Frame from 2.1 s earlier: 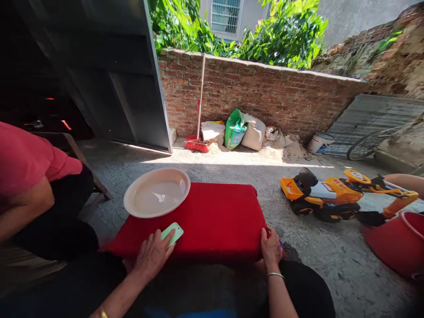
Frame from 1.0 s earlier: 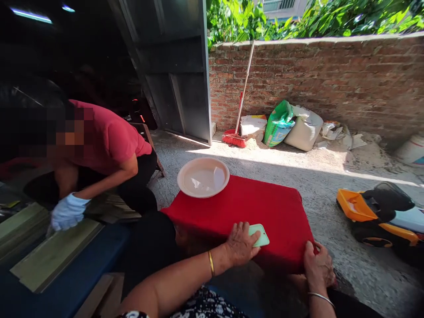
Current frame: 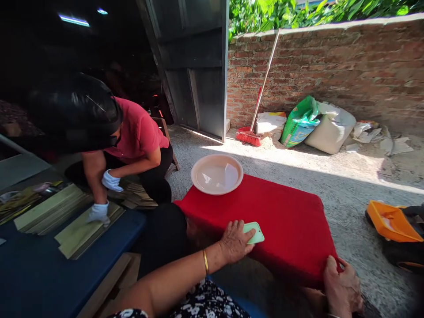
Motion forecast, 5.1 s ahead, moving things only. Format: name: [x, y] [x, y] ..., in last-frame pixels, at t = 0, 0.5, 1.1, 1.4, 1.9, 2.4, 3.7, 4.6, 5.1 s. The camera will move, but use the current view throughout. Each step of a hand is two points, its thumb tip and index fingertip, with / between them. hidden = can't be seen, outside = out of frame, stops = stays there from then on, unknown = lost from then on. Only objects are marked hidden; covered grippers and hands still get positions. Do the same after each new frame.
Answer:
light green scrub brush: [252, 233] [246, 242] [215, 232] [301, 249] [209, 209] [294, 242] [201, 205] [253, 262] [315, 243]
left hand: [251, 247]/[253, 231] [237, 249]/[245, 235] [212, 242]/[218, 228] [298, 261]/[298, 243] [214, 216]/[213, 205] [295, 255]/[291, 238] [205, 212]/[203, 203] [249, 267]/[257, 258] [239, 248]/[252, 233]
right hand: [332, 254]/[336, 259] [331, 254]/[336, 258] [332, 254]/[335, 259] [333, 255]/[336, 259] [332, 255]/[335, 259] [333, 256]/[336, 259] [333, 255]/[335, 259] [246, 277]/[248, 255] [305, 243]/[315, 240]

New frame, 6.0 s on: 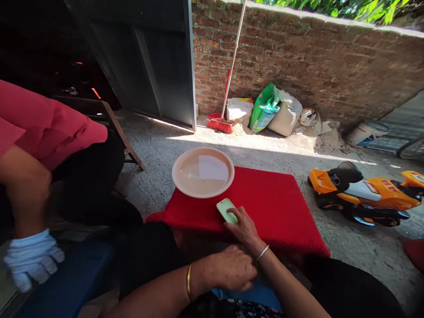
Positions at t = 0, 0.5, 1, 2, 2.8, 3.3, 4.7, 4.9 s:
light green scrub brush: [228, 211] [282, 220] [314, 228] [249, 198] [241, 190] [286, 186] [289, 176] [285, 179]
left hand: [252, 287]/[246, 277] [223, 222]/[223, 212] [219, 220]/[223, 207] [228, 214]/[231, 216] [244, 243]/[244, 227] [244, 240]/[242, 225] [236, 244]/[241, 221] [236, 239]/[241, 220]
right hand: [227, 220]/[227, 210] [276, 227]/[282, 220] [305, 229]/[311, 227] [243, 205]/[247, 199] [239, 197]/[240, 191] [278, 189]/[283, 188] [282, 177]/[287, 178] [278, 180]/[285, 181]

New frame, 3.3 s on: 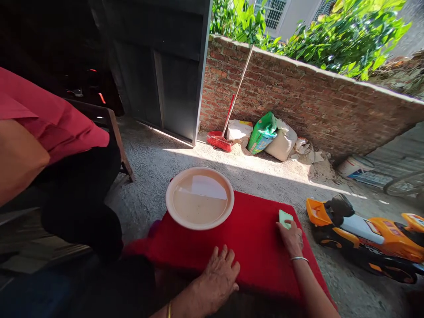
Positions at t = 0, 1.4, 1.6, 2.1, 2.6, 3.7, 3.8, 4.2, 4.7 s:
light green scrub brush: [286, 220] [289, 208] [285, 211] [262, 210] [236, 223] [207, 255] [234, 249] [279, 246] [284, 237]
left hand: [240, 289]/[239, 265] [228, 290]/[236, 257] [229, 283]/[236, 257] [233, 273]/[237, 259] outside/[227, 306] [239, 307]/[244, 303] [235, 276]/[241, 274] [220, 250]/[223, 232] [221, 252]/[223, 231]
right hand: [278, 222]/[283, 222] [282, 208]/[287, 209] [278, 211]/[285, 213] [256, 213]/[260, 211] [232, 231]/[234, 225] [218, 276]/[218, 263] [235, 270]/[236, 258] [270, 256]/[274, 251] unknown

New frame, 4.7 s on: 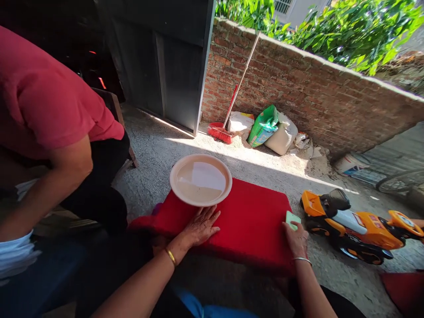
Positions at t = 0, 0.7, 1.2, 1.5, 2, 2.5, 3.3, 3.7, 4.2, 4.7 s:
light green scrub brush: [275, 219] [283, 210] [281, 200] [246, 199] [273, 196] [278, 196] [288, 209] [241, 206] [259, 206] [299, 230]

